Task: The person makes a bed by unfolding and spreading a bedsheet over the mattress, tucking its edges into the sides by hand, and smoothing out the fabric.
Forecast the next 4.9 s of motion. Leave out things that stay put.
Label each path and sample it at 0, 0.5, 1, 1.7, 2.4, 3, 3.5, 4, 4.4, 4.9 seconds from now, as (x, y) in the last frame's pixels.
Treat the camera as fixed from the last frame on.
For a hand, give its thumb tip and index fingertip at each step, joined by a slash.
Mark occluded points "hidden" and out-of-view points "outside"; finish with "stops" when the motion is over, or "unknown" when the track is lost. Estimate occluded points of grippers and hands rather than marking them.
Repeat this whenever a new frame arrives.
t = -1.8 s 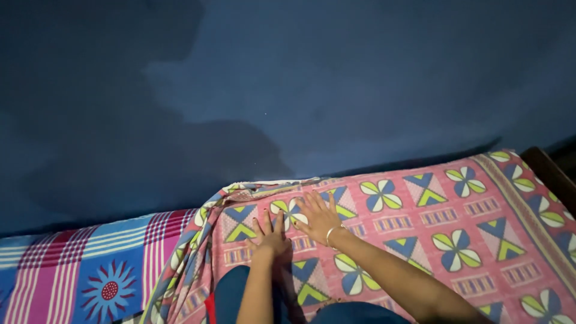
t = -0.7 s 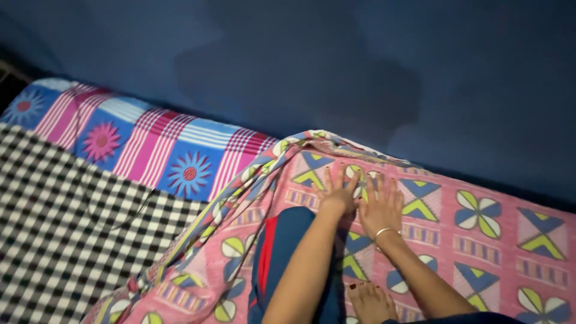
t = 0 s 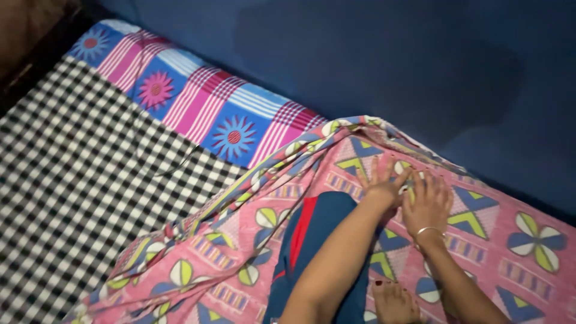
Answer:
pink patterned bedsheet: (360, 243) (360, 243) (360, 243) (360, 243) (360, 243) (360, 243) (425, 254) (419, 260) (418, 261) (422, 263)
left hand: (406, 198)/(410, 168) (407, 195)/(409, 170) (398, 199)/(408, 172) (401, 198)/(407, 168) (396, 199)/(401, 165) (396, 200)/(402, 165) (404, 185)/(400, 162) (402, 178)/(393, 178) (400, 173)/(382, 164) (396, 171)/(383, 153)
right hand: (405, 194)/(416, 171) (401, 194)/(414, 173) (403, 194)/(413, 173) (404, 191)/(415, 170) (400, 190)/(411, 168) (404, 188)/(415, 165) (409, 176)/(410, 174) (404, 170)/(405, 170) (416, 175)/(414, 172) (489, 221)/(487, 221)

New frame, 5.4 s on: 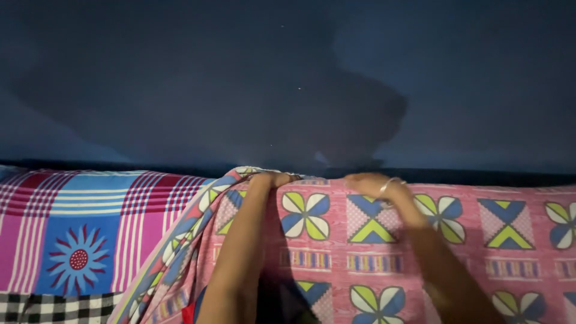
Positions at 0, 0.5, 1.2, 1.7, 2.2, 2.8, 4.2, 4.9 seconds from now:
pink patterned bedsheet: (347, 248) (327, 248) (311, 243) (310, 246) (332, 255) (321, 277) outside outside
left hand: (286, 178)/(277, 177) (282, 173)/(276, 182) (266, 186)/(260, 176) (246, 180)/(252, 173) (242, 222)/(245, 219) (192, 292)/(176, 280) outside outside
right hand: (342, 182)/(339, 186) (312, 185)/(324, 185) (267, 190)/(269, 185) (273, 190)/(276, 192) (261, 237)/(260, 212) (259, 239)/(256, 212) (219, 265)/(215, 258) outside

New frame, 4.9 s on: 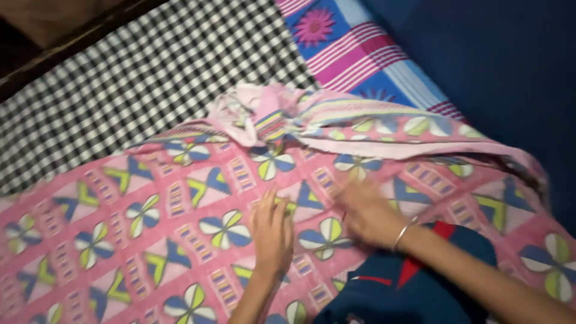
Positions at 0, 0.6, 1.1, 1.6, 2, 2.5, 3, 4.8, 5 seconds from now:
pink patterned bedsheet: (252, 216) (199, 247) (154, 263) (147, 264) (122, 267) (112, 248) (133, 235) (163, 202) (163, 202)
left hand: (289, 217)/(286, 198) (274, 220)/(262, 197) (280, 232)/(274, 210) (268, 243)/(263, 217) (269, 246)/(266, 218) (271, 245)/(267, 218) (260, 250)/(255, 224) (255, 255)/(250, 227) (250, 246)/(245, 221)
right hand: (347, 221)/(342, 201) (347, 168)/(350, 160) (237, 181)/(236, 166) (245, 151)/(246, 147) (216, 180)/(200, 139) (221, 103)/(231, 81) (243, 155)/(235, 146) unknown

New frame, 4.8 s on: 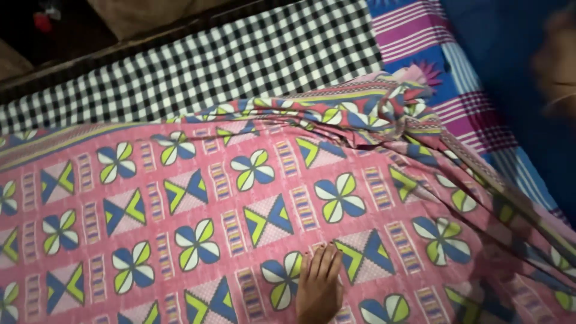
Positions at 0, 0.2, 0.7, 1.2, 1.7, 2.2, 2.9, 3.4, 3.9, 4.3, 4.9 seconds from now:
pink patterned bedsheet: (261, 216) (261, 216) (287, 211) (326, 216) (385, 230) (464, 253) outside outside outside (442, 201) (495, 195)
left hand: (338, 281)/(337, 250) (333, 269)/(331, 241) (324, 245)/(324, 217) (320, 247)/(323, 220) (465, 275)/(472, 267) outside outside (479, 226)/(476, 214) (483, 220)/(477, 217) (483, 186)/(484, 167) (462, 123)/(465, 106)

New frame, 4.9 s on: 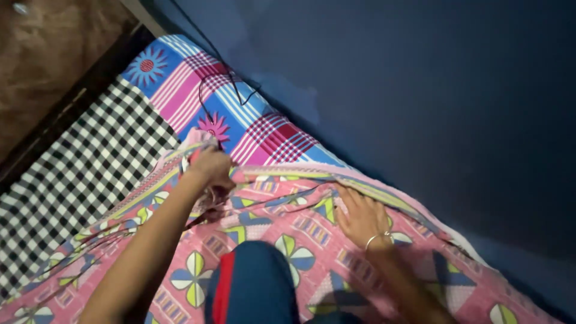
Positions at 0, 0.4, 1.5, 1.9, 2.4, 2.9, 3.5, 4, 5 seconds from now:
pink patterned bedsheet: (288, 238) (260, 235) (243, 235) (196, 250) (224, 239) (218, 249) (234, 241) (253, 233) (226, 231)
left hand: (231, 189)/(229, 169) (246, 110)/(241, 92) (224, 175)/(222, 170) (282, 269)/(290, 231) (234, 221)/(217, 197) (181, 218)/(176, 217) (262, 223)/(265, 195) (287, 210)/(284, 189) (277, 212)/(270, 186)
right hand: (337, 210)/(340, 181) (333, 175)/(339, 169) (312, 183)/(312, 166) (292, 174)/(293, 164) (319, 242)/(316, 220) (332, 203)/(329, 188) (319, 183)/(313, 176) (393, 206)/(394, 210) (350, 213)/(350, 206)

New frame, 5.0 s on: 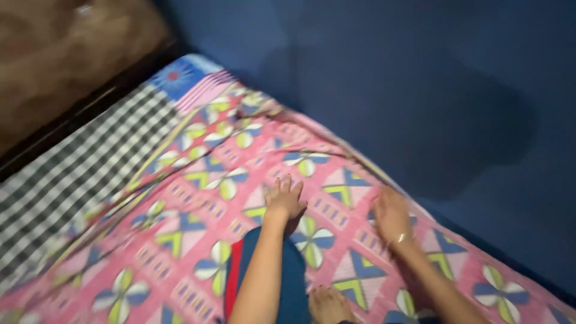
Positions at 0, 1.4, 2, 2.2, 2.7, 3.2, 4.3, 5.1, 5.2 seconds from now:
pink patterned bedsheet: (256, 216) outside (93, 321) (78, 316) (78, 316) (164, 254) (256, 229) (224, 237) (229, 237)
left hand: (305, 201)/(299, 178) (221, 260)/(205, 241) (217, 257)/(200, 240) (219, 254)/(202, 240) (206, 261)/(190, 244) (202, 259)/(186, 241) (267, 210)/(262, 209) (314, 233)/(308, 208) (316, 231)/(314, 204)
right hand: (373, 205)/(373, 199) (180, 203)/(147, 183) (146, 145)/(140, 133) (160, 246)/(143, 240) (185, 210)/(169, 199) (254, 161)/(237, 152) (352, 248)/(342, 219) (317, 190)/(314, 169) (319, 187)/(317, 164)

